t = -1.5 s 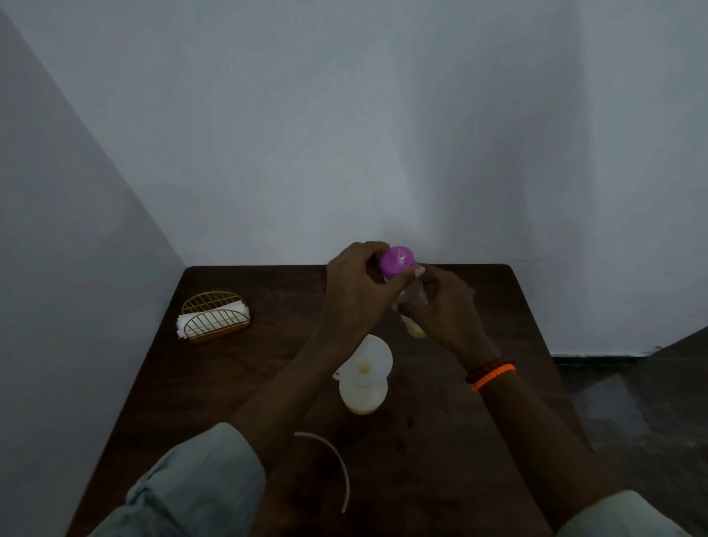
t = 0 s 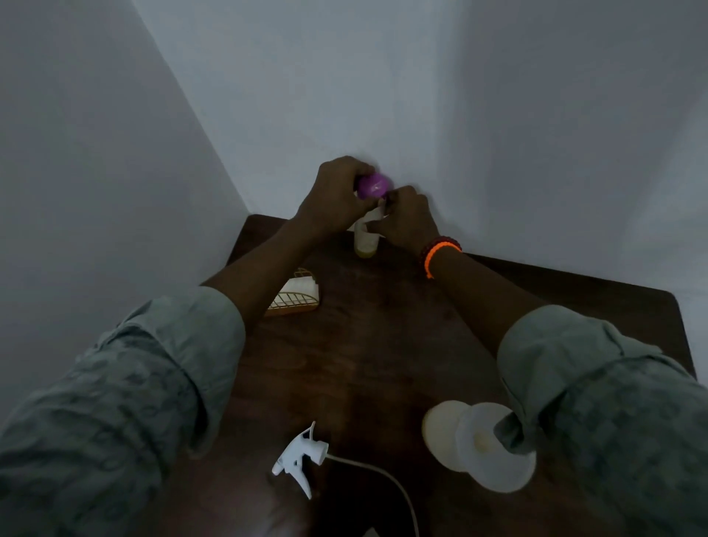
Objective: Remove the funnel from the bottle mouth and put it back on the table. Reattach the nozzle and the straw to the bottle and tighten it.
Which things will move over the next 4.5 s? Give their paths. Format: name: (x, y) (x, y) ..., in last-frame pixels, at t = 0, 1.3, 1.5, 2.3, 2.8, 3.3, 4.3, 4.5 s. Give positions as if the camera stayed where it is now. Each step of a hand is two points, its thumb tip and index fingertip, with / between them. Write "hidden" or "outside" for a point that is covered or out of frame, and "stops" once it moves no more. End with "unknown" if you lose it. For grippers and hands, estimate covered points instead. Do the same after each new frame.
white plastic funnel: (493, 447) (489, 439) (489, 440) (506, 434) (481, 357) (415, 279) (411, 270) (411, 270)
left hand: (377, 203)/(367, 172) (452, 422)/(454, 429) (458, 429)/(462, 422) (469, 425)/(478, 417) (444, 349)/(451, 336) (391, 276)/(388, 265) (376, 287)/(377, 279) (340, 346)/(338, 335)
right hand: (366, 226)/(385, 217) (524, 434)/(512, 431) (527, 437)/(513, 437) (552, 426)/(529, 434) (527, 346)/(507, 345) (438, 274)/(435, 269) (449, 276)/(452, 266) (499, 326)/(498, 317)

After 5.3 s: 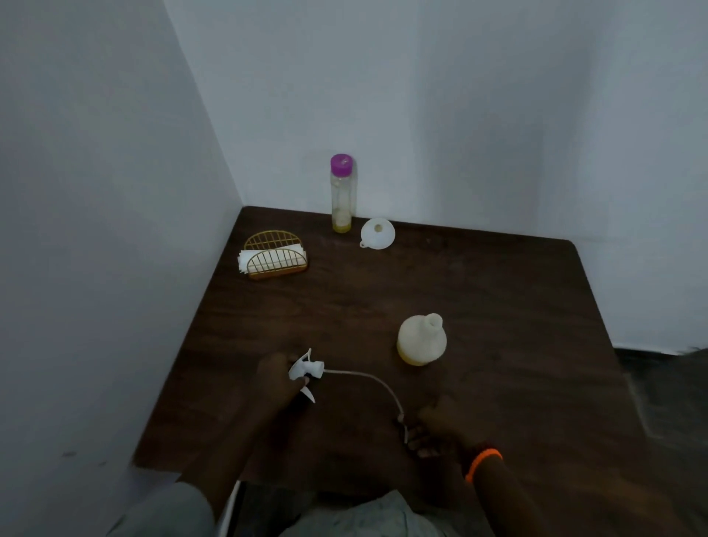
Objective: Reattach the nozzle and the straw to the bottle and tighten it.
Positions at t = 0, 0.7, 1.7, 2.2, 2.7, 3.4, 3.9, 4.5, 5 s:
white spray nozzle with straw: (304, 369) (303, 321) (342, 335) (383, 332) (434, 307) (435, 316) stops
left hand: (306, 381)/(301, 370) (309, 336)/(292, 314) (352, 346)/(350, 324) (392, 345)/(394, 327) (435, 320)/(426, 305) (439, 329)/(433, 312) (447, 333)/(437, 311) (439, 332)/(431, 300) (443, 331)/(430, 293)
right hand: (400, 420)/(404, 428) (429, 351)/(429, 353) (444, 329)/(440, 314) (423, 340)/(429, 320) (423, 338)/(433, 328) (425, 341)/(435, 333) (427, 341)/(432, 331) stops

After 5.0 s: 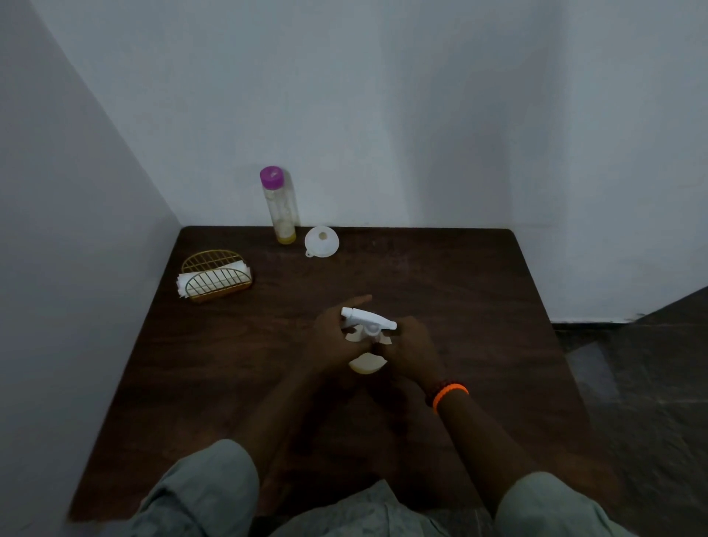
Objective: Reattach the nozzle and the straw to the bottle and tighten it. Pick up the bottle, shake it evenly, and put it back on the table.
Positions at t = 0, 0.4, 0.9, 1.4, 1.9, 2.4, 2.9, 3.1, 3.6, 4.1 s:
translucent spray bottle body: (368, 357) (368, 357) (368, 357) (368, 357) (368, 357) (368, 357) (369, 357) (370, 358) (365, 362) (384, 390)
white spray nozzle with straw: (368, 321) (368, 320) (367, 323) (368, 323) (368, 322) (368, 322) (369, 321) (369, 321) (367, 321) (384, 318)
left hand: (379, 336)/(366, 299) (380, 337)/(368, 298) (375, 340)/(363, 299) (374, 338)/(364, 298) (379, 337)/(366, 297) (381, 335)/(363, 299) (379, 335)/(358, 295) (378, 333)/(353, 291) (378, 337)/(349, 290) (412, 419)/(370, 367)
right hand: (370, 343)/(377, 339) (365, 344)/(374, 331) (367, 345)/(380, 339) (365, 345)/(377, 336) (367, 344)/(380, 335) (366, 344)/(375, 336) (367, 343)/(375, 330) (366, 344)/(376, 332) (368, 346)/(379, 345) (376, 363)/(406, 367)

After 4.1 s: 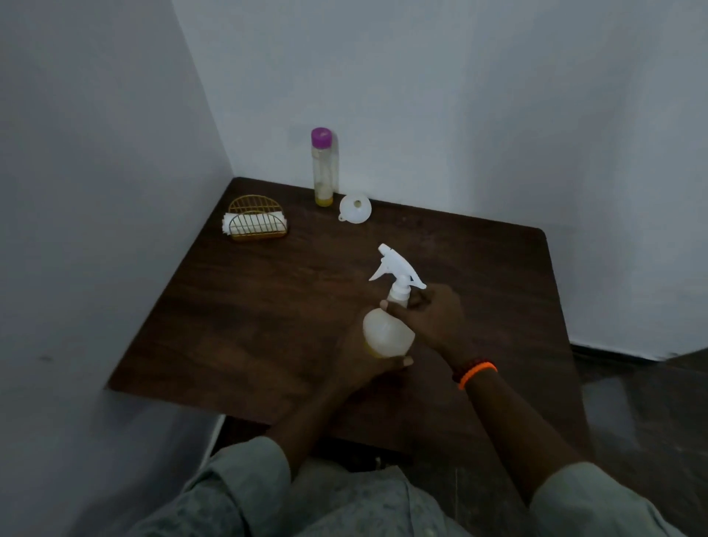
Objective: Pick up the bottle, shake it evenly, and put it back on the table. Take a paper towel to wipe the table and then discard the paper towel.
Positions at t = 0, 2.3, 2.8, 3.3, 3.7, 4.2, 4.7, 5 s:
translucent spray bottle body: (387, 331) hidden hidden (406, 227) (401, 214) stops
white spray nozzle with straw: (399, 269) hidden hidden (420, 183) (411, 179) (410, 178) stops

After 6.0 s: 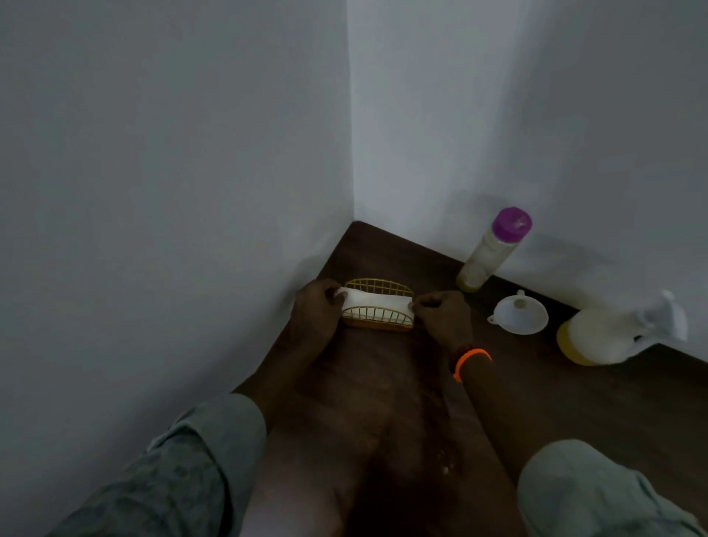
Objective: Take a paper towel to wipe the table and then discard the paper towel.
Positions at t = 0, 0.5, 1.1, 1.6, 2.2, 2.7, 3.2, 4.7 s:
white paper towel: (377, 300) (376, 300) (378, 300) (398, 300) (547, 480) outside (520, 422) outside
left hand: (343, 291)/(339, 285) (340, 295)/(340, 292) (339, 299)/(342, 296) (355, 290)/(356, 290) (489, 450)/(481, 434) outside/(538, 521) (489, 416)/(491, 408) (416, 451)/(423, 418)
right hand: (412, 304)/(414, 302) (407, 299)/(413, 298) (413, 302)/(413, 300) (449, 301)/(448, 301) (558, 428)/(549, 419) (602, 496)/(595, 491) (571, 440)/(561, 431) outside

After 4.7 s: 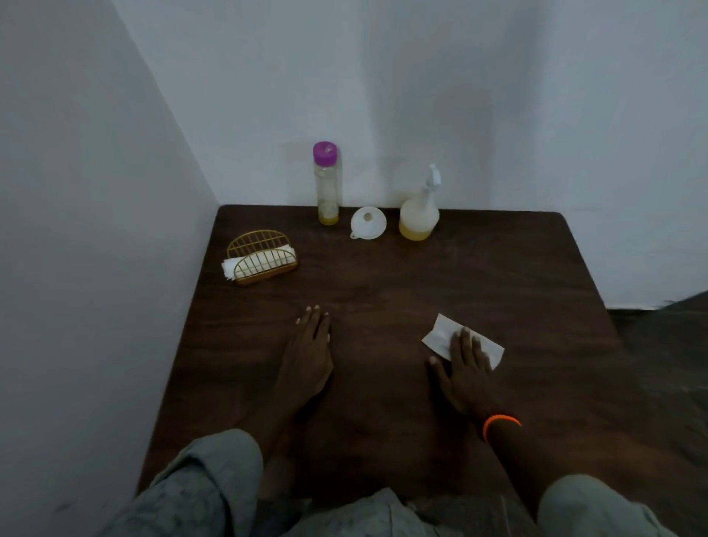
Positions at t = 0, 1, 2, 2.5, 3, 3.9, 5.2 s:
white paper towel: (464, 342) (402, 367) (304, 454) (482, 432) (404, 447) (451, 479) (456, 497)
left hand: (325, 338)/(324, 316) (307, 366)/(307, 336) (277, 421)/(265, 394) (342, 406)/(338, 374) (310, 449)/(304, 416) (429, 495)/(417, 471) (429, 492)/(433, 478)
right hand: (433, 357)/(460, 330) (383, 395)/(393, 351) (291, 511)/(283, 453) (453, 459)/(474, 413) (373, 492)/(389, 430) (437, 521)/(434, 463) (482, 505)/(478, 499)

